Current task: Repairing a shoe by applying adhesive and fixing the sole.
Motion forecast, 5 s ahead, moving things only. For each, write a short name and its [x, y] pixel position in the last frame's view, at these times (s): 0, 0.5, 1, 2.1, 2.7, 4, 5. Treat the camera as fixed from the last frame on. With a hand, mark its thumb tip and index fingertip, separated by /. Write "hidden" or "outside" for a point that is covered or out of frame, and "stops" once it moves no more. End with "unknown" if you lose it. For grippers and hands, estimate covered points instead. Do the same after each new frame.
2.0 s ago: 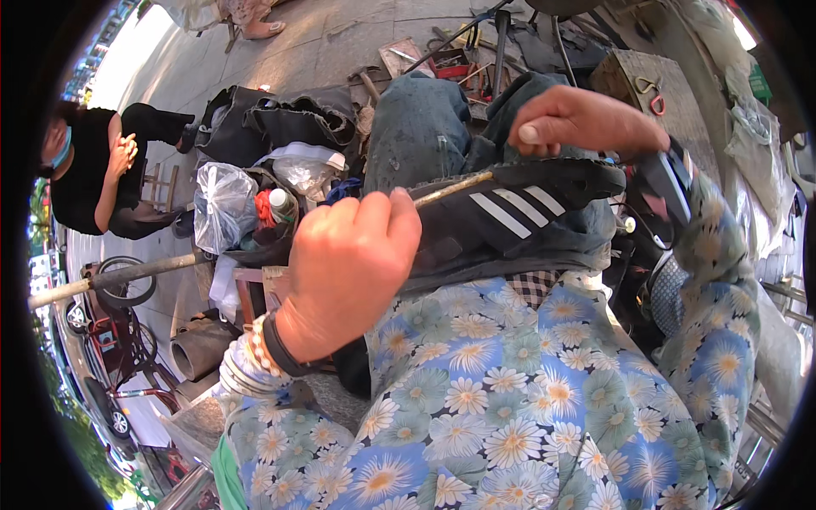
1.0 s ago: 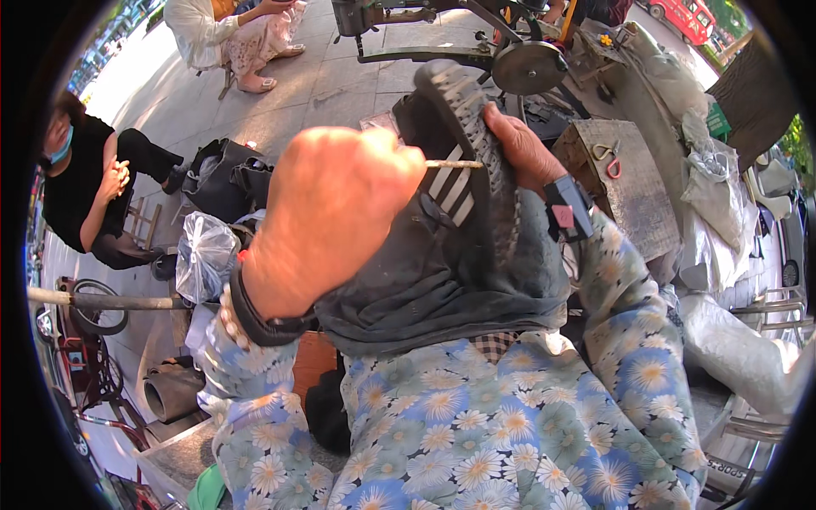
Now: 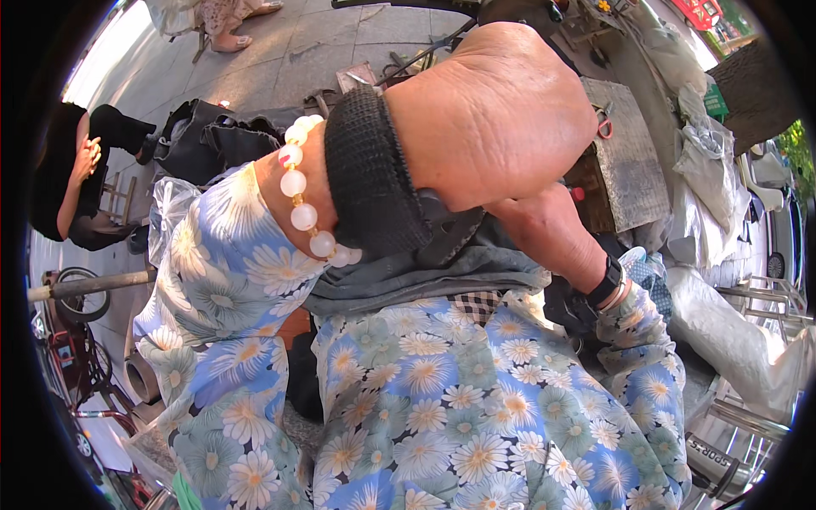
black sneaker with white stripes: [453, 232] [462, 193] [484, 169] [468, 165] [478, 170] [470, 172] [484, 179]
thin wooden glue stick: [474, 142] [497, 163] [459, 164] [436, 212] [448, 223] [432, 221] [445, 240]
left hand: [502, 151]/[523, 131] [490, 128]/[487, 110] [417, 148]/[416, 145] [383, 270]/[390, 240] [397, 275]/[408, 249] [377, 276]/[386, 243] [408, 274]/[412, 286]
right hand: [507, 211]/[477, 187] [507, 218]/[480, 197] [510, 223]/[490, 206] [497, 214]/[480, 197] [529, 137]/[535, 83] [511, 143]/[531, 92] [527, 157]/[549, 107]

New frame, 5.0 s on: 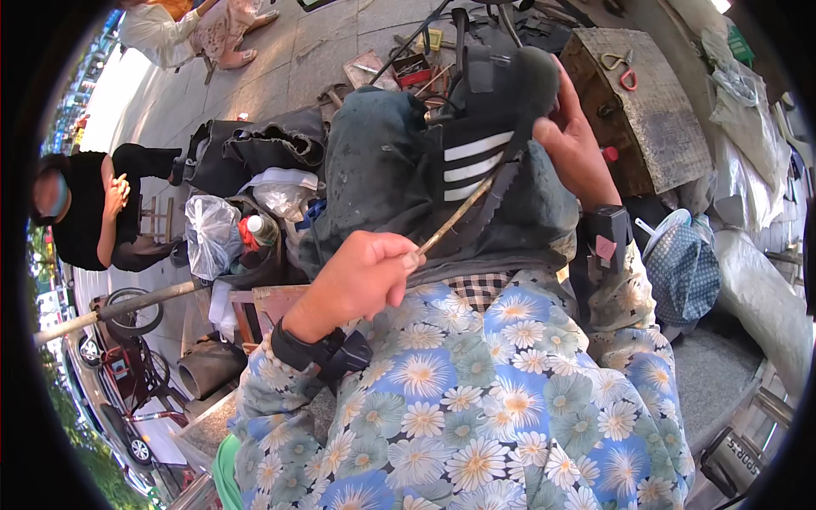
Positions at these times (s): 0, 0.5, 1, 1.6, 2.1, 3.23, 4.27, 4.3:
black sneaker with white stripes: [485, 153] [493, 159] [472, 150] [459, 151] [454, 147] [452, 149] [491, 152] [491, 152]
thin wooden glue stick: [449, 223] [462, 220] [446, 212] [435, 231] [430, 211] [434, 227] [447, 223] [447, 224]
left hand: [412, 263]/[420, 274] [425, 259]/[420, 278] [399, 263]/[411, 225] [385, 291]/[398, 255] [383, 275]/[394, 242] [406, 282]/[402, 276] [400, 280]/[411, 254] [400, 276]/[412, 251]
right hand: [525, 121]/[549, 62] [504, 196]/[539, 108] [489, 185]/[525, 99] [482, 179]/[510, 98] [478, 180]/[507, 100] [486, 183]/[505, 105] [506, 186]/[542, 121] [505, 186]/[541, 121]

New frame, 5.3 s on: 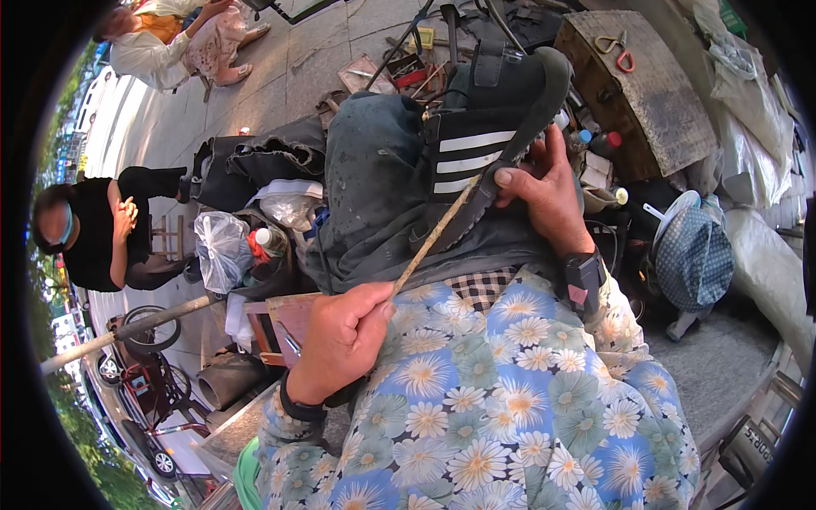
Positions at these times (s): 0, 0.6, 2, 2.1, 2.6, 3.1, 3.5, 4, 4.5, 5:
thin wooden glue stick: [433, 236] [435, 234] [441, 229] [447, 217] [432, 231] [430, 227] [437, 224] [449, 214] [442, 224] [428, 232]
left hand: [385, 308]/[393, 288] [389, 298]/[397, 283] [403, 285]/[414, 279] [407, 275]/[415, 264] [382, 304]/[386, 282] [375, 305]/[385, 271] [379, 294]/[395, 262] [410, 272]/[414, 253] [405, 274]/[410, 260] [379, 281]/[390, 261]

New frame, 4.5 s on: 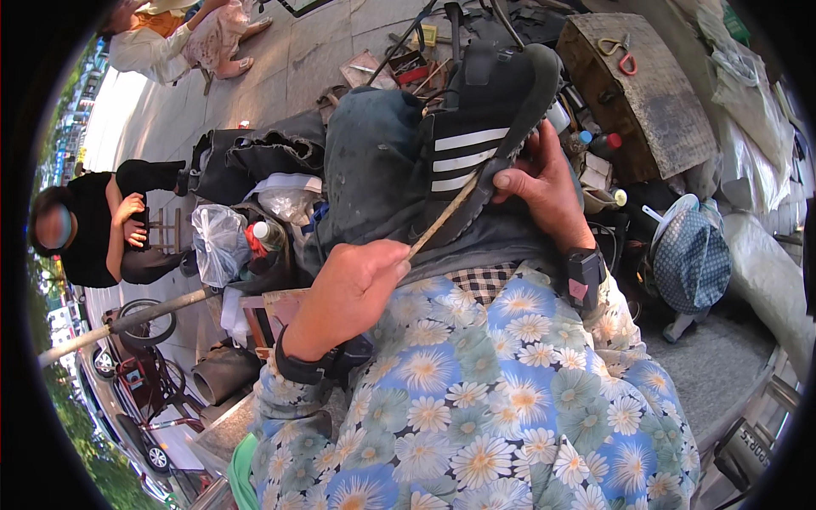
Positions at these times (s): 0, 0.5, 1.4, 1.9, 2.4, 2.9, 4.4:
black sneaker with white stripes: [479, 144] [477, 146] [466, 149] [576, 110] [674, 122] stops
thin wooden glue stick: [441, 219] [427, 227] [429, 219] [294, 165] [364, 140] [394, 132] [245, 239]
left hand: [403, 269]/[408, 255] [377, 275]/[388, 256] [388, 277]/[397, 251] [295, 251]/[295, 223] [343, 205]/[348, 198] [374, 194]/[380, 188] [256, 246]/[264, 241]
right hand: [494, 176]/[526, 107] [495, 174]/[526, 107] [479, 182]/[520, 118] [595, 133]/[592, 111] [685, 136]/[678, 146] [678, 121]/[692, 149] [577, 174]/[587, 169]

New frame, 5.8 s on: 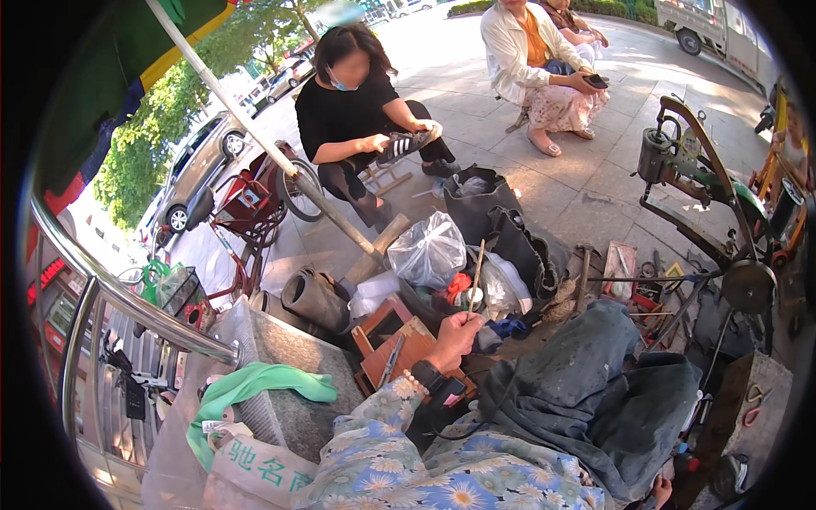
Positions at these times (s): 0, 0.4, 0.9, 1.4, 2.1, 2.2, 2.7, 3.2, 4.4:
black sneaker with white stripes: [405, 144] [405, 144] [405, 144] [405, 144] [444, 232] [508, 246] [603, 409] [597, 395] [611, 384]
thin wooden glue stick: [477, 277] [476, 284] [388, 258] [363, 215] [390, 255] [430, 260] [559, 254] [534, 279] [545, 264]
left hand: [483, 317]/[484, 321] [484, 325]/[484, 329] [429, 272]/[432, 272] [394, 202]/[411, 207] [430, 269]/[432, 260] [469, 281]/[467, 251] [569, 308]/[572, 313] [545, 355]/[555, 339] [571, 314]/[576, 317]
right hand: [666, 475]/[650, 478] [657, 456]/[662, 451] [651, 452]/[657, 450] [652, 458]/[654, 458] [685, 443]/[684, 440] [704, 429]/[702, 424] [702, 394]/[686, 380] [587, 371]/[593, 330] [591, 318]/[593, 291]

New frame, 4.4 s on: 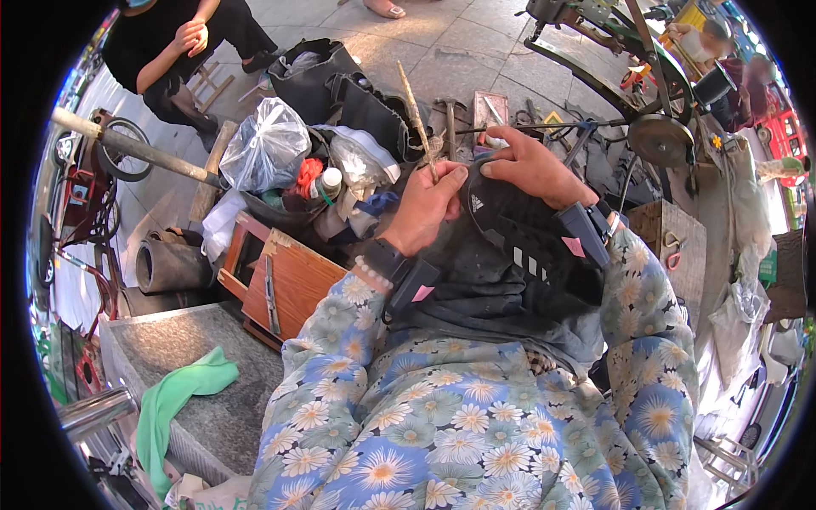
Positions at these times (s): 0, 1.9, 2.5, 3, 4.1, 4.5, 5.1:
black sneaker with white stripes: [529, 242] [528, 242] [534, 263] [533, 263] [518, 251] stops
small white glue bottle: hidden hidden hidden hidden [450, 191] [443, 203] [428, 175]
left hand: [463, 170]/[469, 172] [299, 261]/[288, 260] [355, 100]/[348, 91] [351, 95]/[351, 93] [446, 182]/[447, 181] [448, 211]/[452, 184] [425, 188]/[432, 170]
right hand: [488, 171]/[482, 140] [515, 175]/[503, 142] [524, 192]/[512, 152] [524, 192]/[513, 152] [514, 199]/[506, 153] [508, 194]/[501, 146] [491, 184]/[494, 154]

